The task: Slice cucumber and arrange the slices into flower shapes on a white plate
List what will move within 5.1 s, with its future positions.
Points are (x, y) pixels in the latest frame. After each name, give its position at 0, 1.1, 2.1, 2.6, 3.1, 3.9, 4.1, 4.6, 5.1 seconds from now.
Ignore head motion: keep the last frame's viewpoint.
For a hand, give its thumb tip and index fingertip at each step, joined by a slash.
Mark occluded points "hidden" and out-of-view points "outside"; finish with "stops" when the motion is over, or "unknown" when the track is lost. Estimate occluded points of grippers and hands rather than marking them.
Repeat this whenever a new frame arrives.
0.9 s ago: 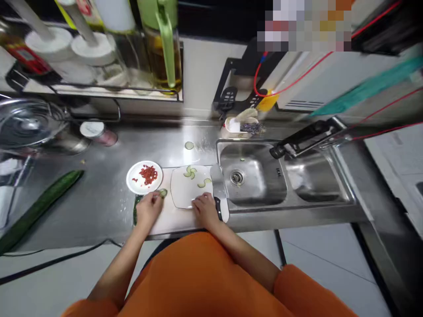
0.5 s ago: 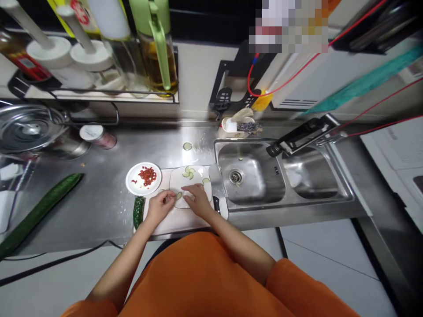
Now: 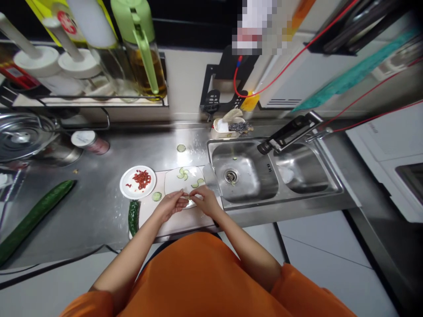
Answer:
thin cucumber slice: (186, 198) (199, 182) (199, 181) (198, 181) (195, 182) stops
thin cucumber slice: hidden hidden hidden hidden hidden (157, 196) (157, 195) (179, 193) (182, 197)
left hand: (184, 189)/(187, 195) (195, 180)/(196, 179) (195, 179)/(196, 179) (195, 179)/(196, 181) (175, 185)/(175, 184) (154, 198)/(153, 196) (155, 198)/(155, 198) (179, 195)/(177, 195) (182, 191)/(182, 195)
right hand: (191, 196)/(189, 197) (203, 184)/(202, 185) (202, 184)/(201, 184) (202, 184)/(200, 184) (204, 187)/(203, 190) (197, 199)/(198, 202) (195, 200)/(194, 202) (184, 193)/(180, 192) (185, 195)/(183, 197)

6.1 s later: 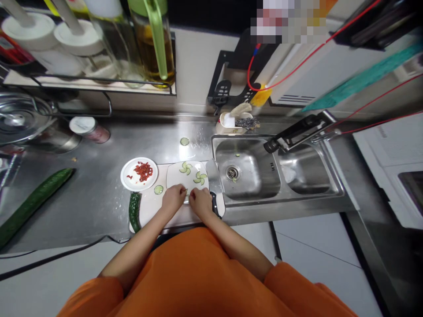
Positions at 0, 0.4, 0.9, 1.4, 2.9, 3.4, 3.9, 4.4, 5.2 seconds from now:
thin cucumber slice: hidden hidden hidden hidden (160, 188) (160, 188) (171, 191) (182, 189) (186, 190)
left hand: (185, 191)/(185, 193) (184, 191)/(185, 189) (182, 202)/(188, 196) (183, 202)/(188, 196) (157, 193)/(156, 186) (156, 192)/(158, 189) (168, 193)/(169, 191) (179, 191)/(180, 189) (182, 194)/(180, 191)
right hand: (192, 195)/(192, 196) (193, 198)/(192, 198) (193, 209)/(187, 201) (194, 208)/(188, 201) (199, 202)/(196, 200) (198, 202)/(196, 200) (187, 193)/(183, 189) (185, 190)/(184, 191) (191, 189)/(189, 189)

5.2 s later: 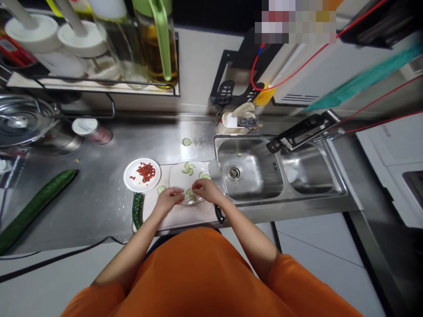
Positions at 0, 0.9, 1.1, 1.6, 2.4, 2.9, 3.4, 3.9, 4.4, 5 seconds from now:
thin cucumber slice: hidden hidden hidden hidden (162, 189) (162, 189) (162, 189) (171, 191) (178, 189) (179, 186)
left hand: (186, 195)/(183, 192) (186, 198)/(188, 197) (186, 198)/(188, 198) (186, 198)/(189, 200) (188, 200)/(190, 201) (157, 193)/(156, 189) (161, 192)/(159, 187) (169, 192)/(165, 191) (174, 183)/(176, 190) (177, 187)/(175, 184)
right hand: (194, 190)/(192, 190) (194, 189)/(193, 191) (194, 190)/(193, 192) (193, 190)/(193, 192) (196, 194)/(196, 197) (200, 194)/(199, 195) (198, 196)/(198, 197) (187, 192)/(184, 190) (182, 187)/(181, 188) (183, 183)/(182, 185)

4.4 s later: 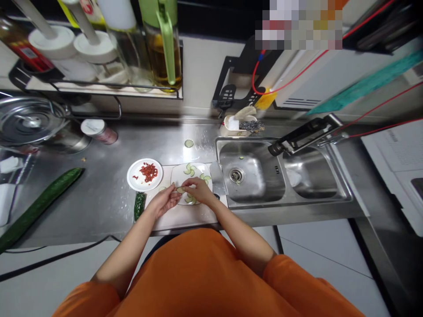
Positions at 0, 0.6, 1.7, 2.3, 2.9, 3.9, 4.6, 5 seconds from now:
thin cucumber slice: hidden hidden hidden hidden hidden (164, 189) (162, 188) (178, 191)
left hand: (175, 183)/(177, 190) (179, 187)/(177, 184) (174, 187)/(176, 187) (174, 188)/(176, 187) (174, 187)/(176, 187) (161, 192)/(160, 189) (160, 191)/(159, 191) (178, 191)/(174, 190)

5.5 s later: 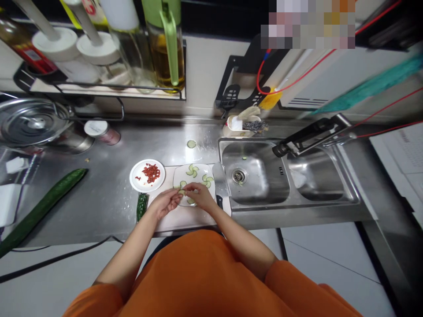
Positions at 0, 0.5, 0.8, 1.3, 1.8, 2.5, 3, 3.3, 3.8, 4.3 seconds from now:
left hand: (179, 189)/(179, 190) (179, 185)/(176, 184) (177, 183)/(177, 182) (176, 183)/(177, 180) (177, 182)/(179, 181) (177, 181)/(179, 180) (177, 182)/(179, 182) (177, 182)/(179, 182) (177, 185)/(179, 185) (172, 184)/(174, 184)
right hand: (186, 191)/(183, 190) (186, 188)/(185, 191) (186, 186)/(186, 190) (186, 186)/(185, 189) (185, 184)/(186, 187) (186, 184)/(184, 185) (186, 185)/(184, 185) (185, 184)/(184, 186) (183, 184)/(183, 186) (187, 183)/(187, 186)

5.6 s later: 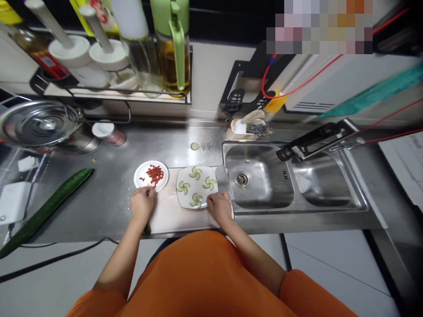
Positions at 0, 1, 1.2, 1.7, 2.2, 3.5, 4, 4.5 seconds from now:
small red chili piece: (154, 187) (184, 187) (184, 187) (184, 187) (184, 187) (183, 187) hidden hidden
small red chili piece: hidden hidden hidden hidden hidden (166, 181) (198, 174) (197, 174)
left hand: (151, 189)/(152, 189) (181, 188)/(182, 192) (182, 189)/(182, 192) (182, 189)/(182, 193) (181, 190)/(181, 192) (164, 181)/(164, 182) (195, 174)/(196, 175) (195, 173)/(195, 175)
right hand: (210, 199)/(208, 201) (187, 187)/(187, 189) (186, 188)/(185, 188) (187, 188)/(185, 188) (188, 188)/(185, 187) (199, 187)/(197, 187) (201, 178)/(199, 175) (200, 177)/(197, 173)

